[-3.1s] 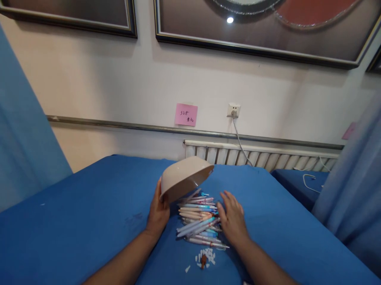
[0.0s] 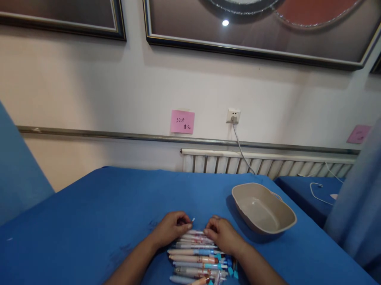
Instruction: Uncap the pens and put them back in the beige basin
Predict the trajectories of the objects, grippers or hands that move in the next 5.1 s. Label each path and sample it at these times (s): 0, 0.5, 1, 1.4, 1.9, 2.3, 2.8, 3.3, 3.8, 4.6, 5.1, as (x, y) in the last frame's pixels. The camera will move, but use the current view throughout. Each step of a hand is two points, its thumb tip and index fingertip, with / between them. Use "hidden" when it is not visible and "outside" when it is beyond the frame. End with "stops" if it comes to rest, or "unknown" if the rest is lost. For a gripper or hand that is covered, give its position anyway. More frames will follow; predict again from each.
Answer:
pale pink pen: (195, 232) (196, 226) (198, 223) (197, 219) (195, 214) (197, 215) (208, 215) (207, 220) (208, 215) (202, 211) (202, 211)
pale lavender pen: hidden hidden hidden hidden (191, 232) (191, 232) (191, 232) (191, 232) (194, 225) (201, 216) (198, 220)
left hand: (192, 227)/(192, 227) (191, 233)/(195, 229) (193, 223)/(196, 220) (192, 221)/(194, 209) (186, 213)/(187, 217) (188, 214)/(189, 218) (185, 212)/(186, 214) (186, 222)/(188, 221) (186, 227)/(189, 230) (192, 218)/(194, 220) (195, 223)/(196, 218)
right hand: (206, 232)/(207, 234) (205, 226)/(207, 228) (205, 222)/(205, 226) (207, 220)/(206, 223) (212, 216)/(211, 219) (210, 224)/(209, 221) (218, 215)/(215, 219) (213, 228)/(209, 224) (218, 221)/(219, 219) (209, 218)/(204, 215) (206, 218)/(207, 223)

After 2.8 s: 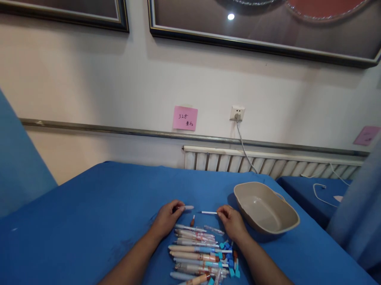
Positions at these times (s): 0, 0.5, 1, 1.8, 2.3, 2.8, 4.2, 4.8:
pale lavender pen: (190, 228) (190, 228) (195, 222) (202, 213) (199, 217) (201, 214) (207, 209) (206, 209)
left hand: (186, 208)/(187, 211) (187, 218)/(189, 217) (187, 223)/(190, 226) (193, 215)/(195, 216) (196, 219)/(197, 215) (192, 211)/(194, 209) (188, 210)/(190, 212) (190, 216)/(194, 210)
right hand: (219, 213)/(216, 216) (214, 225)/(210, 221) (219, 219)/(219, 216) (210, 215)/(205, 212) (207, 215)/(208, 220) (211, 212)/(212, 218) (219, 206)/(219, 214) (220, 207)/(218, 213)

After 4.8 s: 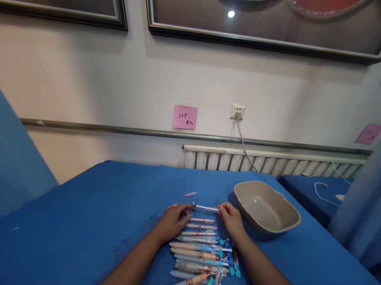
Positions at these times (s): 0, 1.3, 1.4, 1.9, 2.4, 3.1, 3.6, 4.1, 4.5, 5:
pink patterned pen: (202, 220) (202, 220) (202, 220) (199, 220) (199, 215) (199, 215) (200, 214) (200, 213) (203, 210) (204, 213)
left hand: (190, 215)/(194, 209) (182, 212)/(190, 202) (181, 212)/(188, 200) (182, 212)/(186, 205) (186, 218)/(188, 216) (194, 217)/(196, 215) (192, 210)/(195, 211) (194, 214)/(195, 209) (183, 203)/(184, 208) (191, 213)/(194, 210)
right hand: (220, 206)/(218, 212) (221, 206)/(219, 210) (220, 208)/(217, 209) (210, 220)/(207, 216) (213, 216)/(209, 215) (207, 216)/(204, 220) (210, 214)/(206, 217) (210, 214)/(207, 216) (214, 211)/(211, 213) (213, 212)/(210, 214)

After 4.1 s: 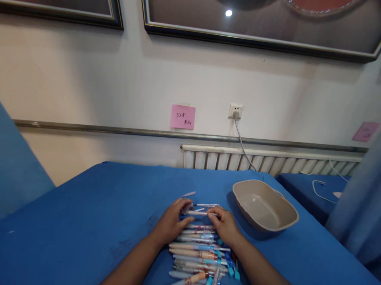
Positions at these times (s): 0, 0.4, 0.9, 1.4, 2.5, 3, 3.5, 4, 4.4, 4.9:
pink patterned pen: (198, 213) (202, 210) (202, 213) (222, 211) hidden hidden hidden hidden hidden hidden
white and pink patterned pen: (199, 227) (199, 227) (199, 227) (199, 227) (199, 225) (198, 218) (198, 215) (201, 211) (201, 216) (205, 217)
left hand: (192, 215)/(194, 209) (181, 203)/(182, 208) (190, 213)/(193, 211) (186, 217)/(188, 216) (192, 227)/(194, 222) (192, 214)/(194, 212) (191, 213)/(194, 204) (188, 215)/(190, 215) (192, 217)/(194, 215) (193, 228)/(192, 217)
right hand: (209, 214)/(206, 216) (213, 210)/(210, 212) (212, 212)/(209, 214) (208, 225)/(205, 221) (208, 226)/(206, 225) (210, 218)/(208, 219) (210, 217)/(209, 218) (215, 211)/(214, 214) (212, 214)/(212, 217) (215, 220)/(213, 213)

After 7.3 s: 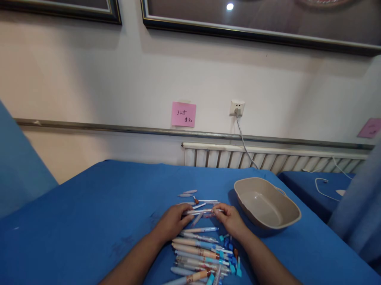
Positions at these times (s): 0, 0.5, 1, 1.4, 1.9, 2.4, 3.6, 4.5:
white patterned pen: (203, 211) (212, 204) (216, 210) hidden hidden hidden hidden hidden
peach and blue pen: (201, 230) (201, 230) (201, 230) (196, 227) (203, 227) (202, 228) (204, 219) (201, 218)
left hand: (192, 214)/(194, 212) (191, 220)/(194, 209) (193, 220)/(192, 218) (189, 214)/(192, 214) (194, 228)/(196, 222) (193, 229)/(196, 222) (194, 216)/(199, 204) (191, 222)/(192, 221)
right hand: (215, 209)/(213, 213) (221, 204)/(219, 209) (218, 210)/(215, 211) (208, 227)/(206, 221) (211, 223)/(208, 222) (210, 230)/(207, 225) (211, 220)/(209, 221) (216, 221)/(212, 217)

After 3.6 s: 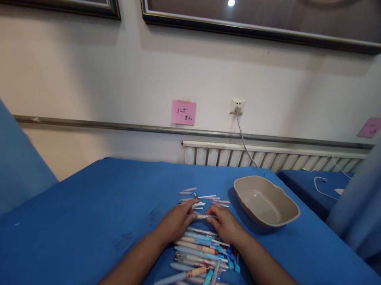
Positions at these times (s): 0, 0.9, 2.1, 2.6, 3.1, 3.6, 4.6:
pastel pen with clear barrel: (202, 231) (202, 231) (201, 216) (201, 215) (201, 215) (202, 213) (202, 216)
left hand: (194, 214)/(199, 202) (190, 219)/(191, 219) (194, 212)/(198, 210) (195, 216)/(199, 200) (196, 218)/(200, 207) (195, 213)/(199, 204) (192, 222)/(193, 220)

